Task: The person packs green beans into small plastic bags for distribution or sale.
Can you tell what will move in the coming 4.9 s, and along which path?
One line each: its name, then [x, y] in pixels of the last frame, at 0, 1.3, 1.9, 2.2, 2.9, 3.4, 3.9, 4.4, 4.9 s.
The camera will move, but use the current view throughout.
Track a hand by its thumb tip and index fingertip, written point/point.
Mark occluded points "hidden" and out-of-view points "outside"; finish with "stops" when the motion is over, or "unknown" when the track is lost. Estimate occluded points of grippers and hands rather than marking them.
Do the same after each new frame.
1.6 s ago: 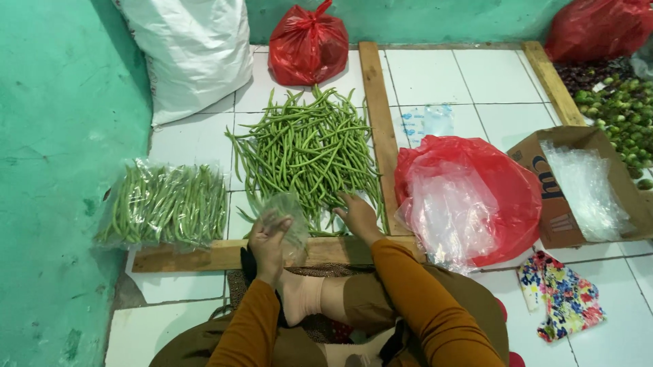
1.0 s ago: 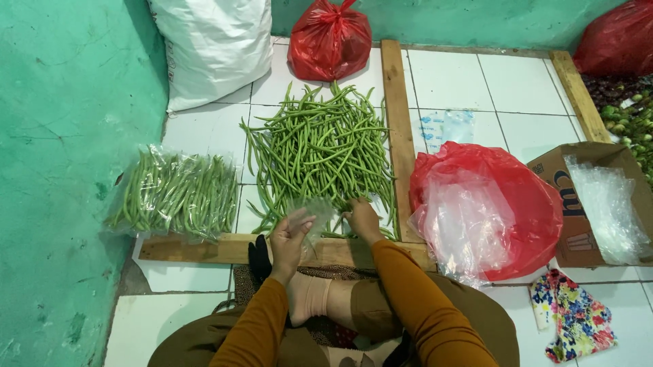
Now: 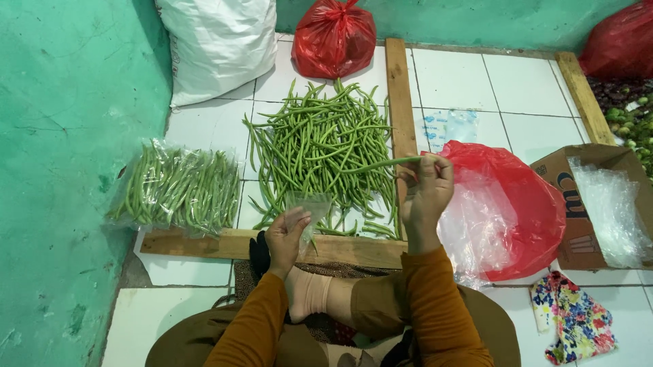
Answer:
small clear plastic bag: [305, 219] [308, 221] [312, 220] [315, 220] [312, 219] [317, 214] [294, 207] [299, 209] [303, 212]
long green bean: [382, 164] [373, 183] [361, 183] [338, 198] [316, 214] hidden hidden hidden hidden
left hand: [308, 220]/[299, 208] [313, 222]/[303, 209] [310, 222]/[305, 212] [308, 219]/[313, 213] [303, 217]/[310, 211] [326, 233]/[321, 216] [306, 219]/[300, 210] [308, 222]/[303, 214] [312, 226]/[306, 214]
right hand: [430, 157]/[432, 157] [433, 170]/[432, 166] [409, 166]/[411, 167] [359, 178]/[368, 178] [328, 200]/[324, 191] [334, 198]/[336, 193] [343, 191]/[343, 187] [347, 201]/[341, 194] [365, 172]/[368, 167]

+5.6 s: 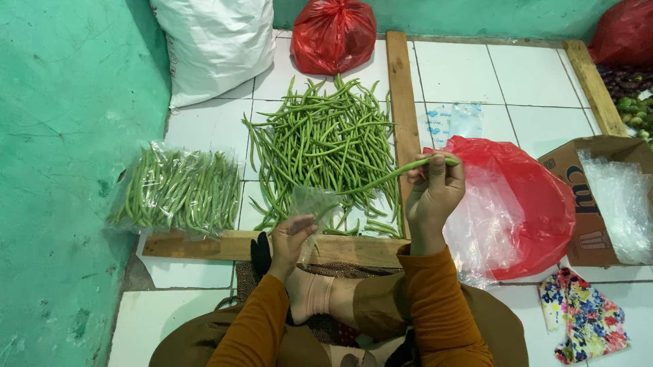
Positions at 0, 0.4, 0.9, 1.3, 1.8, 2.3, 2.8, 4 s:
small clear plastic bag: [310, 214] [312, 215] [318, 216] [322, 210] [320, 211] [317, 213] [294, 200] [335, 202]
long green bean: [398, 172] [388, 176] [363, 187] [334, 209] [327, 215] hidden hidden hidden
left hand: [319, 227]/[312, 217] [319, 228]/[312, 216] [323, 230]/[315, 216] [327, 233]/[319, 214] [321, 228]/[315, 217] [312, 223]/[314, 217] [287, 202]/[292, 199] [331, 204]/[326, 205]
right hand: [445, 154]/[440, 154] [435, 153]/[431, 155] [388, 161]/[389, 161] [340, 181]/[343, 176] [330, 196]/[328, 196] [322, 205]/[323, 204] [343, 180]/[352, 170] [343, 204]/[344, 193]

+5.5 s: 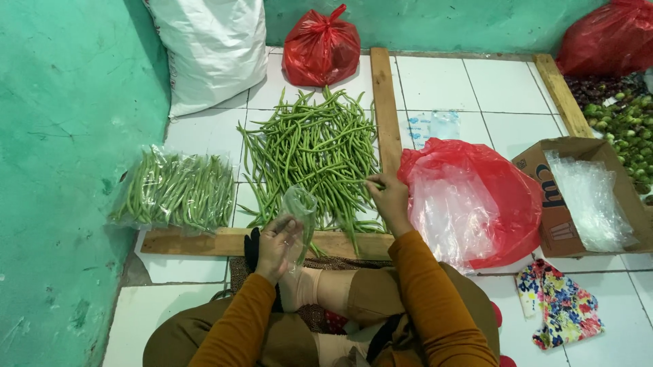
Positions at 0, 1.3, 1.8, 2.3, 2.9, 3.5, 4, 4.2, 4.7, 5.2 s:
small clear plastic bag: [299, 222] [310, 226] [316, 226] [314, 224] [320, 215] [323, 215] [298, 205] [296, 205] [297, 205] [303, 207]
long green bean: [347, 181] [331, 210] [320, 225] [317, 232] hidden hidden hidden hidden hidden hidden
long green bean: [351, 230] [351, 230] [351, 230] [351, 230] [351, 230] [351, 230] [351, 230] [354, 235] [355, 213] [363, 164]
left hand: [292, 220]/[291, 217] [297, 217]/[306, 213] [304, 218]/[315, 214] [299, 214]/[311, 210] [328, 244]/[323, 223] [319, 234]/[315, 225] [309, 223]/[302, 218] stops
right hand: [367, 185]/[368, 177] [353, 203]/[353, 197] [334, 213]/[335, 209] [327, 214]/[329, 211] [331, 204]/[334, 206] [343, 194]/[355, 201] [359, 228]/[365, 229] [359, 239]/[364, 235] [369, 219]/[376, 216] [392, 162]/[395, 163]

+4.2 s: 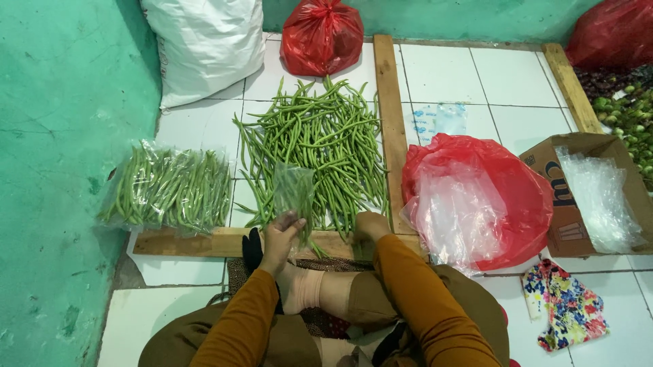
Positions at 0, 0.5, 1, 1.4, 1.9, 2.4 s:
small clear plastic bag: [295, 201] [296, 200] [303, 202] [309, 205] [314, 208] [320, 213]
long green bean: [358, 236] [363, 216] [379, 171] [390, 163] [361, 175] [327, 209]
left hand: [307, 219]/[300, 214] [308, 220]/[300, 212] [309, 223]/[303, 212] [311, 226]/[307, 216] [315, 229]/[313, 218] [319, 233]/[316, 216]
right hand: [359, 234]/[364, 230] [370, 215]/[377, 211] [395, 157]/[399, 158] [423, 153]/[426, 150] [386, 163]/[391, 161] [336, 192]/[339, 190]

